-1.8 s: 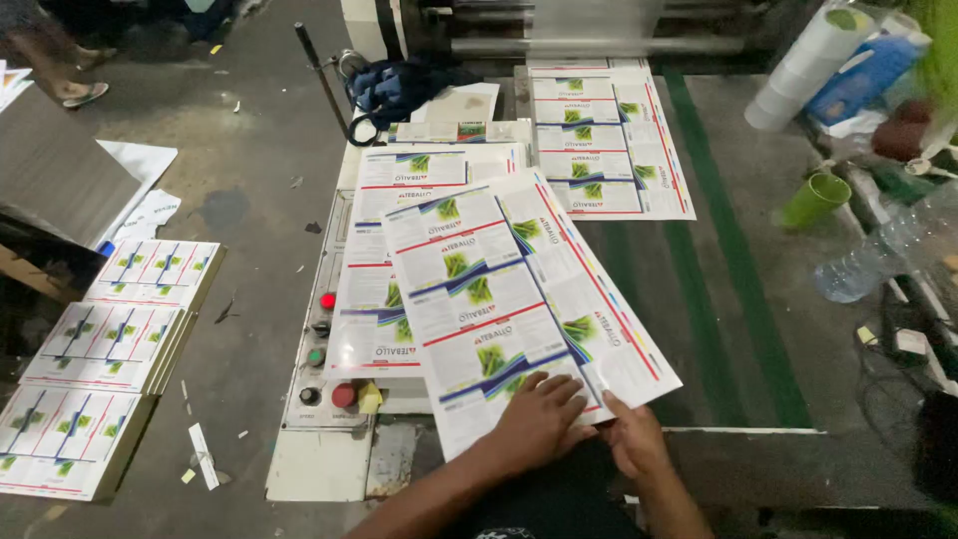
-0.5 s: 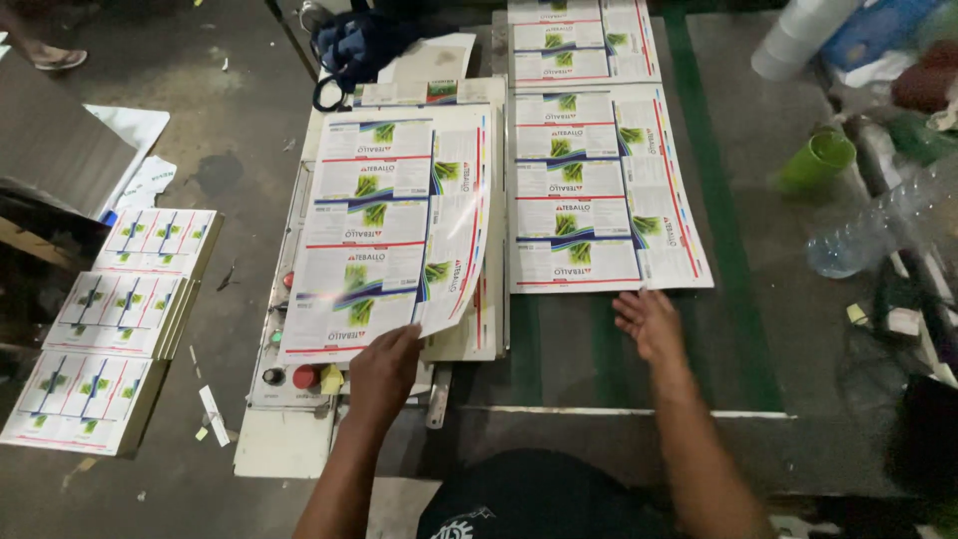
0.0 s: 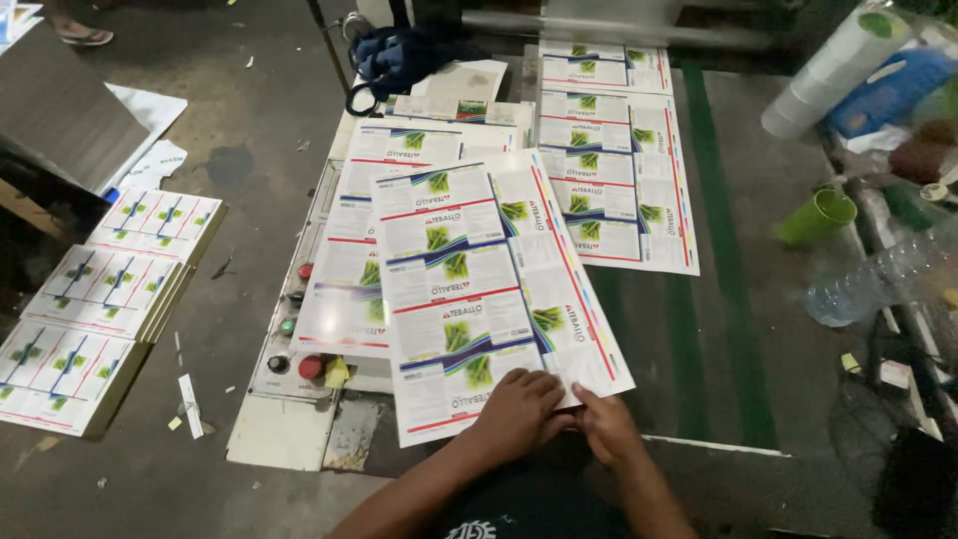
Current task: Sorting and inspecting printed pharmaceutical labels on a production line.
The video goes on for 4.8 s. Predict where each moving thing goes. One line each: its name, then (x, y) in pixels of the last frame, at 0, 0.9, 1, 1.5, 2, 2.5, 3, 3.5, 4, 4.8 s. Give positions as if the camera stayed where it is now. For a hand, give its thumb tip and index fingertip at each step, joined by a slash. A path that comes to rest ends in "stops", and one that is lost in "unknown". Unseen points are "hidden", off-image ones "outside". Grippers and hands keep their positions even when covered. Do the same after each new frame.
printed label sheet: (491, 292) (635, 339) (632, 330) (620, 249) (636, 146) (636, 146) (636, 146) (636, 146) (636, 146) hidden
printed label sheet: (356, 232) (420, 237) (426, 233) (432, 244) (475, 282) (554, 310) (637, 329) (625, 283) (643, 159) (643, 159)
printed label sheet: hidden hidden hidden hidden (386, 231) (386, 231) (386, 231) (468, 237) (545, 265) (638, 322)
left hand: (563, 419)/(556, 396) (439, 362)/(438, 350) (438, 343)/(436, 346) (436, 348)/(436, 338) (524, 397)/(518, 389) (502, 369)/(484, 372) (464, 384)/(436, 327) (434, 354)/(436, 345) (512, 394)/(512, 380) (452, 379)/(433, 331)
right hand: (577, 385)/(567, 374) (706, 479)/(711, 464) (693, 467)/(700, 455) (665, 341)/(662, 336) (564, 414)/(555, 388) (646, 410)/(641, 402) (694, 457)/(697, 444) (660, 390)/(659, 382) (585, 413)/(579, 395) (683, 446)/(683, 430)

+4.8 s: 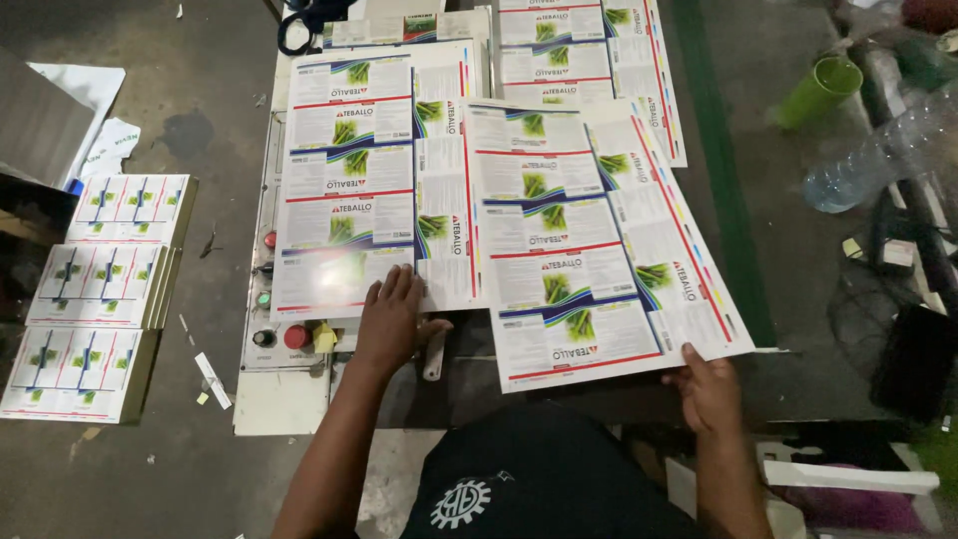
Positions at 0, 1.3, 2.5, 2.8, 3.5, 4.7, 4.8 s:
printed label sheet: (599, 243) (587, 50) (587, 50) (587, 50) (587, 50) hidden hidden
printed label sheet: (379, 180) (416, 215) (629, 248) (623, 248) (584, 55) stops
printed label sheet: hidden (302, 183) (302, 183) (384, 180) (404, 212) (625, 249) (630, 252)
left hand: (444, 322)/(415, 277) (470, 325)/(467, 316) (438, 314)/(424, 300) (413, 276)/(412, 263) (451, 311)/(448, 298) (443, 324)/(423, 285) (440, 322)/(423, 285)
right hand: (687, 347)/(687, 332) (652, 315)/(653, 303) (709, 371)/(708, 360) (699, 375)/(695, 367) (664, 317)/(669, 306) (708, 364)/(705, 356) (712, 369)/(709, 362)

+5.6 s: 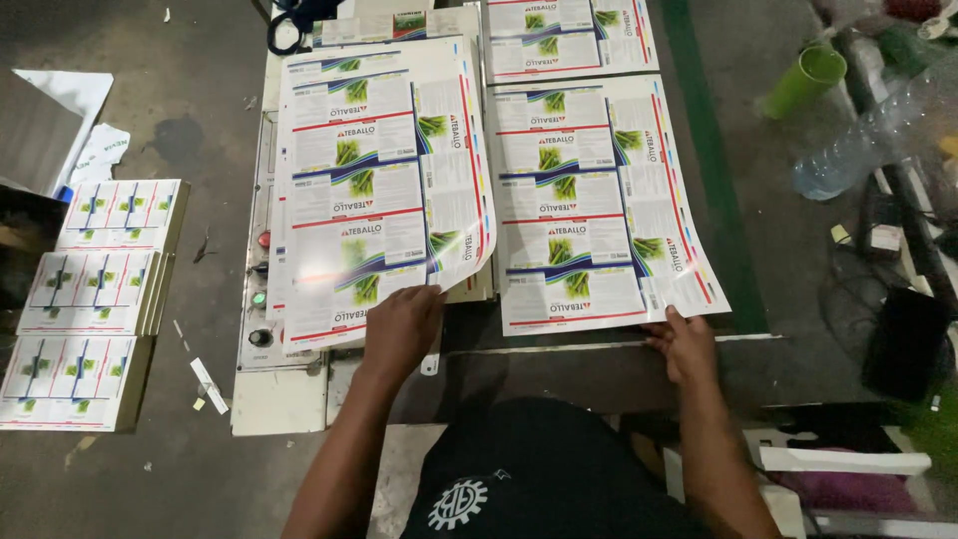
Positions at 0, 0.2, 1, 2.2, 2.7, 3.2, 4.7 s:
printed label sheet: (599, 202) (557, 21) (557, 21) (557, 21) (557, 21) (557, 21) hidden
printed label sheet: (389, 202) (386, 210) (522, 251) (608, 241) (576, 155) stops
printed label sheet: hidden (280, 197) (280, 197) (373, 183) (375, 215) (452, 254) (610, 241)
printed label sheet: hidden hidden hidden hidden (282, 193) (282, 193) (380, 210)
left hand: (441, 301)/(437, 296) (439, 309)/(434, 298) (481, 321)/(474, 309) (404, 297)/(402, 295) (422, 319)/(420, 304) (554, 360)/(544, 347) (433, 301)/(431, 294)
right hand: (669, 308)/(665, 305) (665, 320)/(667, 308) (636, 333)/(628, 328) (675, 335)/(671, 330) (646, 318)/(643, 304) (574, 333)/(566, 333) (689, 347)/(686, 340)

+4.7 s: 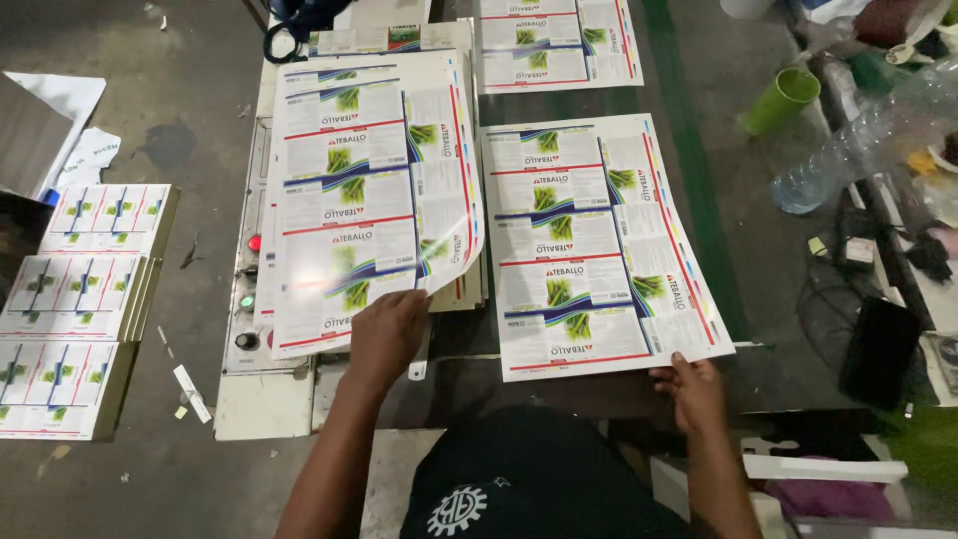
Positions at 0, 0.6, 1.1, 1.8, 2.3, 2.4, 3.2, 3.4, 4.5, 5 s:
printed label sheet: (599, 243) (576, 146) (574, 22) (574, 22) (574, 22) (574, 22) (574, 22) (574, 22) hidden hidden
printed label sheet: (377, 210) (375, 224) (388, 224) (569, 214) (585, 210) (583, 200) outside stops
printed label sheet: hidden (263, 198) (263, 198) (263, 198) (366, 182) (365, 183) (301, 266) (293, 271) (562, 238) (554, 158)
printed label sheet: hidden hidden hidden hidden hidden hidden (261, 203) (261, 203) (324, 190) (361, 191)
left hand: (426, 305)/(423, 298) (440, 319)/(433, 318) (467, 319)/(465, 304) (444, 303)/(427, 277) (425, 308)/(420, 303) (422, 312)/(421, 302) (512, 327)/(503, 327) (520, 351)/(508, 337) (386, 295)/(387, 293) (408, 308)/(409, 298)
right hand: (676, 355)/(672, 348) (639, 225)/(636, 223) (571, 282)/(563, 273) (661, 311)/(658, 301) (664, 313)/(663, 303) (657, 302)/(656, 293) (549, 323)/(538, 310) (544, 316)/(533, 316) (722, 343)/(722, 334) (658, 269)/(656, 263)

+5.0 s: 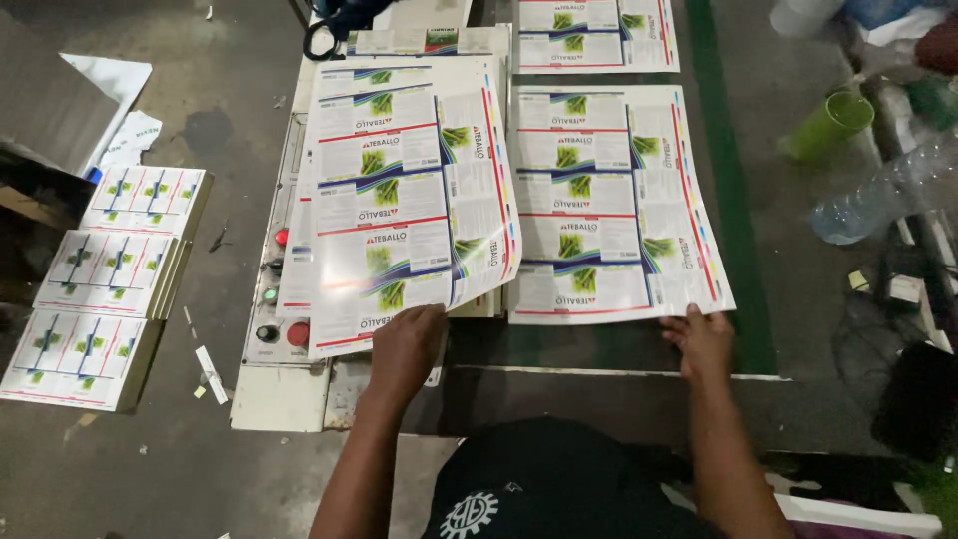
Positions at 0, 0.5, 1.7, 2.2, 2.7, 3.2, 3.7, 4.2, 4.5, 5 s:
printed label sheet: (614, 202) (777, 61) (777, 61) (777, 61) (777, 61) (777, 61) hidden hidden hidden hidden
printed label sheet: (412, 210) (484, 249) (676, 274) (659, 229) (700, 79) stops
printed label sheet: (302, 195) (302, 195) (408, 192) (426, 214) (472, 235) (563, 276) (696, 290) (672, 283) (664, 234) (676, 64)
printed label sheet: hidden hidden hidden hidden (409, 201) (409, 201) (409, 201) (452, 212) (448, 211) (466, 207)
left hand: (440, 323)/(442, 313) (510, 355)/(508, 342) (447, 294)/(445, 294) (464, 317)/(460, 313) (520, 341)/(519, 333) (553, 360)/(545, 347) (450, 330)/(432, 289) (439, 308)/(430, 313) (437, 320)/(430, 322) (436, 302)/(437, 285)
right hand: (692, 306)/(689, 300) (610, 330)/(603, 315) (706, 393)/(701, 385) (656, 333)/(648, 329) (609, 351)/(602, 337) (627, 363)/(617, 355) (720, 395)/(717, 382) (698, 383)/(692, 372) (688, 320)/(683, 312) (665, 344)/(664, 332)

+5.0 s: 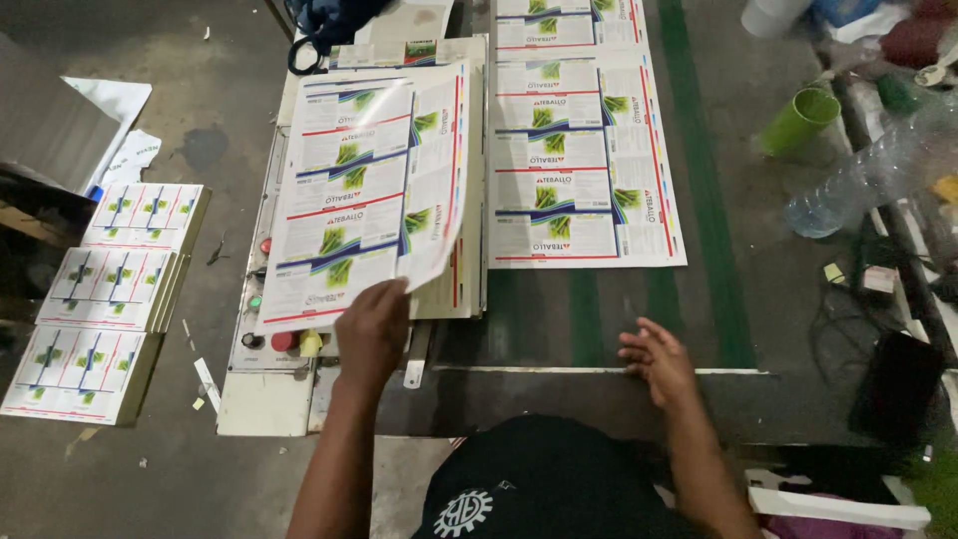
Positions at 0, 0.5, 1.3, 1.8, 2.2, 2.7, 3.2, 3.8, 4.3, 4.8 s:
printed label sheet: (367, 195) (457, 268) (617, 249) (601, 244) (593, 216) (581, 141) (574, 64) outside stops
printed label sheet: hidden (339, 208) (339, 208) (367, 209) (364, 205) (369, 190) (377, 169) (452, 227) (585, 198) (583, 153)
printed label sheet: hidden hidden hidden hidden hidden hidden hidden (299, 135) (299, 135) (365, 119)
left hand: (403, 298)/(402, 282) (553, 376)/(546, 360) (431, 324)/(422, 301) (422, 316)/(418, 319) (421, 317)/(419, 318) (425, 320)/(422, 321) (421, 310)/(416, 303) (539, 343)/(537, 329) (439, 322)/(415, 284) (418, 310)/(420, 306)
right hand: (645, 330)/(645, 319) (569, 353)/(559, 355) (689, 361)/(686, 353) (668, 353)/(663, 348) (659, 319)/(652, 320) (649, 229)/(644, 226) (631, 155)/(621, 161) (566, 314)/(554, 312) (679, 303)/(675, 299) (652, 247)/(646, 240)

